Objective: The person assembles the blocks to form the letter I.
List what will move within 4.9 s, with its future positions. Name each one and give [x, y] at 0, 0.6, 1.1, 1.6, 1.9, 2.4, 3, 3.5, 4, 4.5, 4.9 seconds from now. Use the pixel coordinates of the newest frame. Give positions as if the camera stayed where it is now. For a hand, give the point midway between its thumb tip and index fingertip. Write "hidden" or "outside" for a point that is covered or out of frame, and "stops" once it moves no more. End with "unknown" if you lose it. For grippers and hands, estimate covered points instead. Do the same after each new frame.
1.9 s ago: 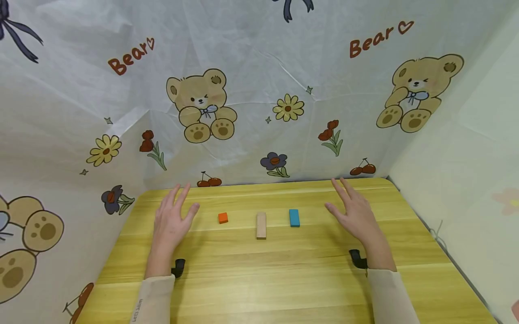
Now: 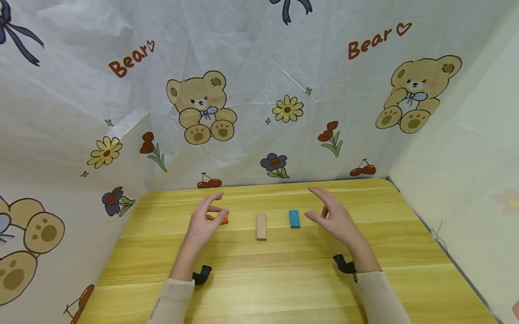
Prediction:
left hand: [229, 202] [239, 207] [246, 211] [252, 216] [254, 219] [257, 222] [261, 226] stops
right hand: [310, 201] [306, 203] [305, 204] [304, 206] [303, 208] [301, 211] [301, 215] [299, 219] stops

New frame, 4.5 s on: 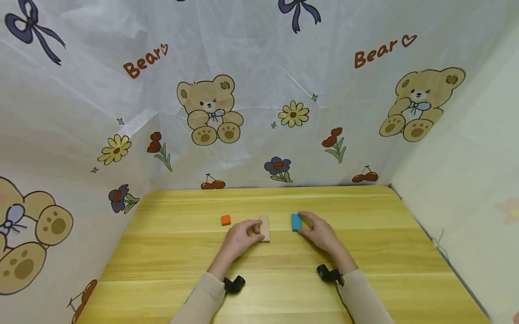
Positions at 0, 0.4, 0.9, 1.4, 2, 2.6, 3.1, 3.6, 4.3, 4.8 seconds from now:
blue rectangular block: [296, 222] [297, 223] [296, 222] [291, 222] [284, 228] [277, 235] [272, 240] [269, 245] [267, 250] [267, 251]
right hand: [302, 221] [302, 223] [301, 223] [296, 223] [290, 228] [282, 236] [277, 241] [273, 247] [271, 251] [272, 253]

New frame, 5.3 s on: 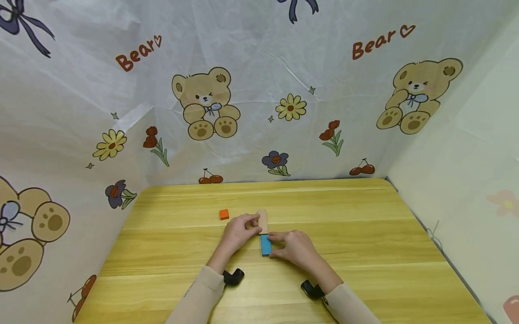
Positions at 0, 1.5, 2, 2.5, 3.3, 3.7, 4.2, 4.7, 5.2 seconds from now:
left hand: [264, 223] [265, 224] [265, 224] [265, 225] [264, 222] [262, 220] [249, 211] [234, 208] [229, 209]

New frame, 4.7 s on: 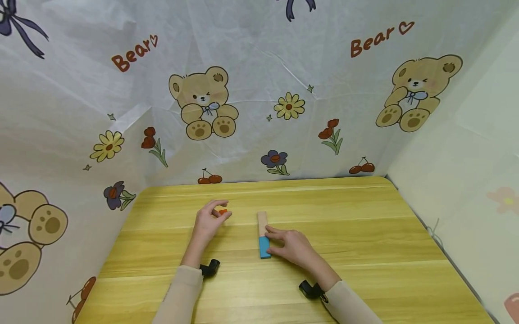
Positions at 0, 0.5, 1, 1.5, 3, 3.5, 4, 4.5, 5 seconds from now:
small orange square block: [223, 212] [223, 212] [223, 212] [223, 212] [226, 211] [233, 208] [234, 207] [235, 204] [241, 203]
left hand: [233, 208] [228, 209] [227, 212] [225, 214] [227, 211] [235, 208] [236, 207] [237, 204] [242, 203]

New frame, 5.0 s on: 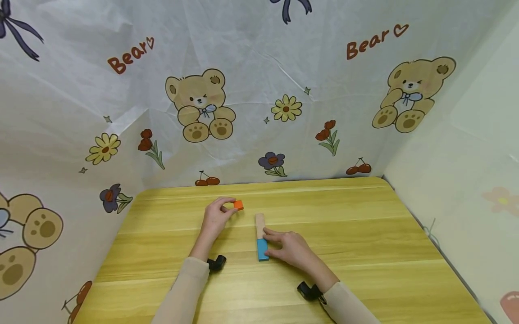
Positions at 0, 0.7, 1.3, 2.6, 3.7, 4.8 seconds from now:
small orange square block: [238, 204] [247, 205] [251, 204] [255, 205] [257, 206] [259, 207]
left hand: [240, 205] [249, 204] [253, 204] [257, 204] [259, 205] [261, 207]

